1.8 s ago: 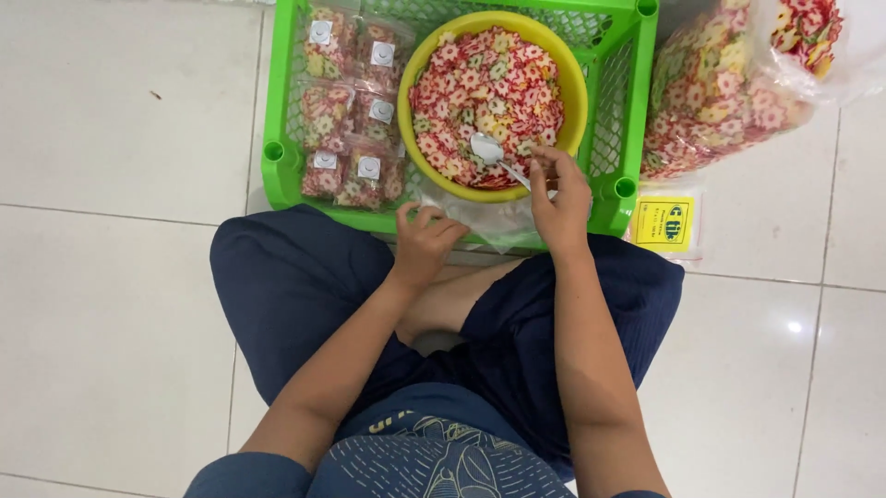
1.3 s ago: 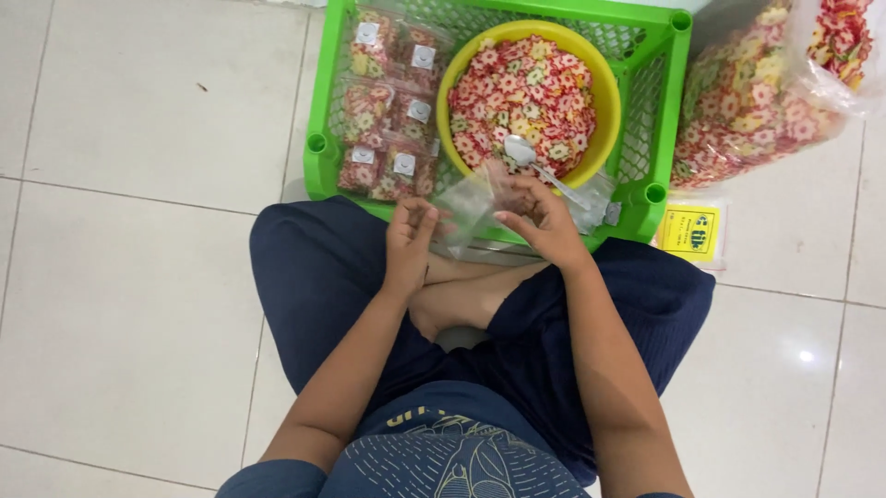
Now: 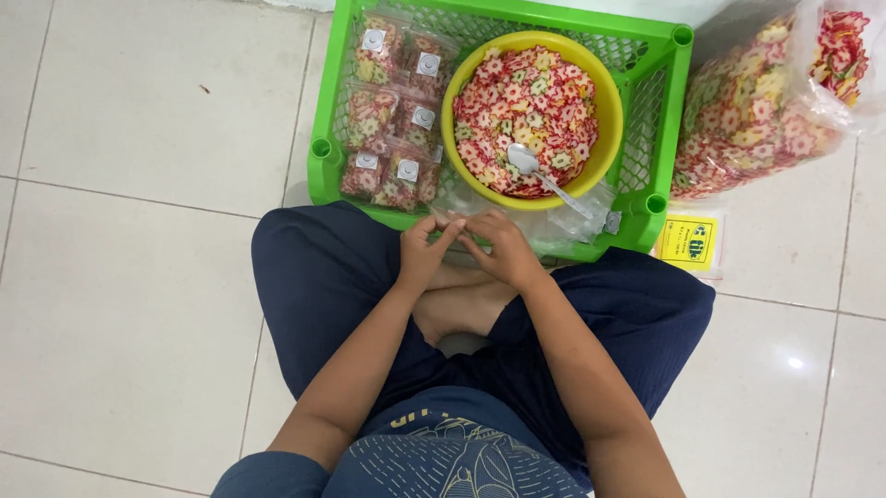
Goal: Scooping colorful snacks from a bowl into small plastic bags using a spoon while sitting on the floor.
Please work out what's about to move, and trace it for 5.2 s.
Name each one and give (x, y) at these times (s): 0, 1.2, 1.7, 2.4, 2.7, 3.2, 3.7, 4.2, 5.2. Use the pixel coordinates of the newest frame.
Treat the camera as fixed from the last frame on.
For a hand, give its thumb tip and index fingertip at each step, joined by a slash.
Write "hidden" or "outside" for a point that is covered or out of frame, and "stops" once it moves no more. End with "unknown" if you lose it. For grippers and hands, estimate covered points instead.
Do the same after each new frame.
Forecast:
metal spoon: (544, 178) (544, 178) (548, 178) (554, 161) (554, 161) (522, 187) (529, 189) (571, 153) (546, 170)
small clear zip bag: (460, 224) (474, 224) (477, 225) (475, 222) (469, 218) (463, 211) (466, 212) (468, 213) (474, 213)
left hand: (465, 224)/(457, 236) (481, 232)/(464, 200) (489, 238)/(471, 201) (480, 230)/(467, 193) (479, 226)/(458, 185) (471, 216)/(446, 183) (479, 219)/(453, 183) (484, 218)/(466, 181) (486, 223)/(470, 182)
right hand: (460, 237)/(452, 225) (486, 217)/(492, 207) (569, 197)/(587, 188) (587, 168)/(566, 162) (607, 173)/(580, 166) (579, 189)/(548, 187) (589, 188)/(557, 188) (613, 167)/(592, 156) (592, 171)/(564, 167)

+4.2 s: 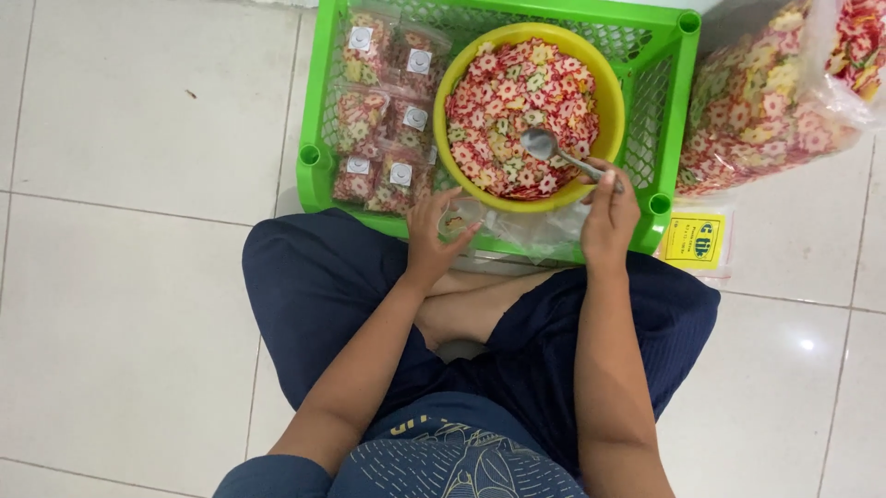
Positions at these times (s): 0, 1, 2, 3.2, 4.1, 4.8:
metal spoon: (569, 159) (544, 173) (564, 162) (527, 198) (553, 168) (540, 187)
right hand: (614, 174)/(591, 161) (592, 174)/(563, 169) (627, 175)/(594, 165) (592, 193)/(556, 191) (600, 169)/(573, 166) (607, 182)/(569, 179)

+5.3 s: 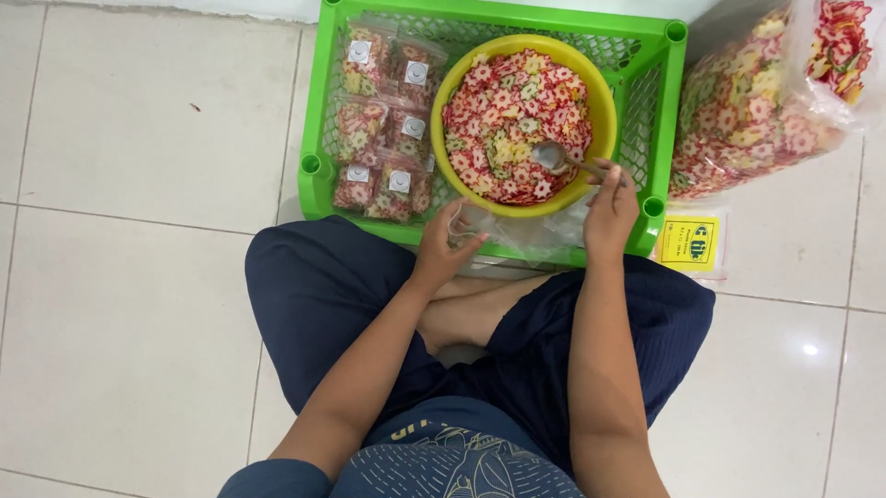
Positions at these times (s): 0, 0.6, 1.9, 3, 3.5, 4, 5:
metal spoon: (576, 163) (554, 172) (537, 176) (562, 166) (553, 169) (546, 169) (542, 185)
right hand: (621, 170)/(599, 163) (607, 177)/(577, 170) (577, 176)/(551, 172) (625, 175)/(587, 165) (597, 166)/(570, 164) (587, 169)/(565, 165) (601, 184)/(566, 180)

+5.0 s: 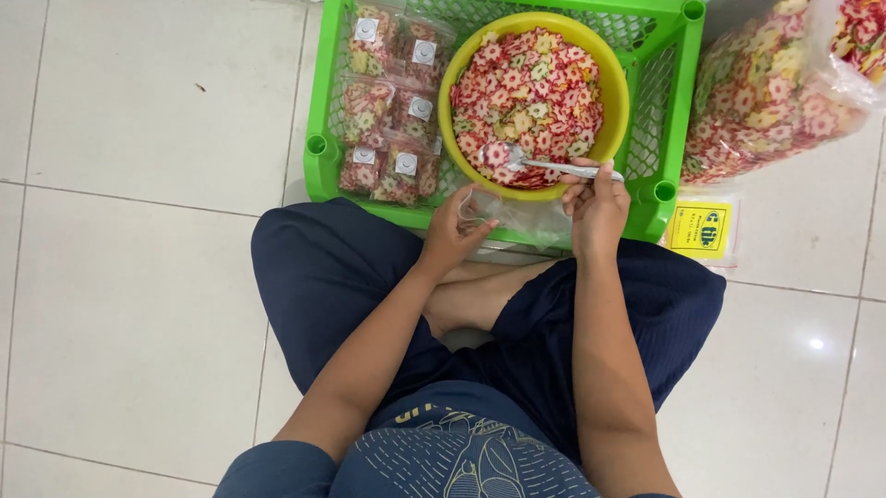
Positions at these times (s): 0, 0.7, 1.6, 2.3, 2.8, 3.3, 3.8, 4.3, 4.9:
metal spoon: (551, 166) (546, 158) (528, 169) stops
small clear zip bag: (480, 210) (470, 210) (451, 224) (463, 213) (460, 222) (468, 206) (466, 198) (471, 220) (471, 228)
left hand: (496, 224)/(475, 185) (490, 217)/(470, 190) (443, 264)/(431, 173) (451, 260)/(446, 213) (462, 262)/(454, 222) (445, 229)/(439, 216) (462, 252)/(441, 199) (460, 259)/(453, 222) (446, 230)/(446, 222)
right hand: (611, 164)/(576, 160) (606, 171)/(578, 161) (463, 251)/(479, 231) (460, 245)/(477, 231) (468, 237)/(479, 240) (456, 251)/(478, 230) (473, 241)/(488, 226) (464, 236)/(487, 232) (467, 242)/(482, 226)

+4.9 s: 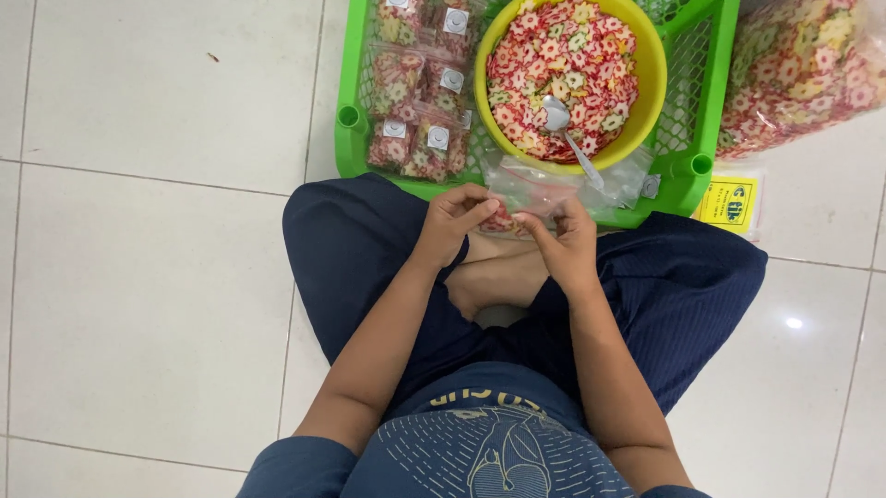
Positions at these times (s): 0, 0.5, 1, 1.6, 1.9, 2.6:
small clear zip bag: (523, 199) (517, 218) (507, 247) (519, 184) stops
left hand: (498, 202)/(497, 194) (501, 217)/(500, 196) (520, 288)/(531, 234) (539, 200)/(514, 156) (536, 195)/(509, 153) (539, 198)/(510, 149)
right hand: (518, 214)/(534, 197) (527, 213)/(541, 210) (515, 255)/(518, 253) (579, 161)/(591, 152) (601, 156)/(595, 149) (627, 160)/(611, 156)

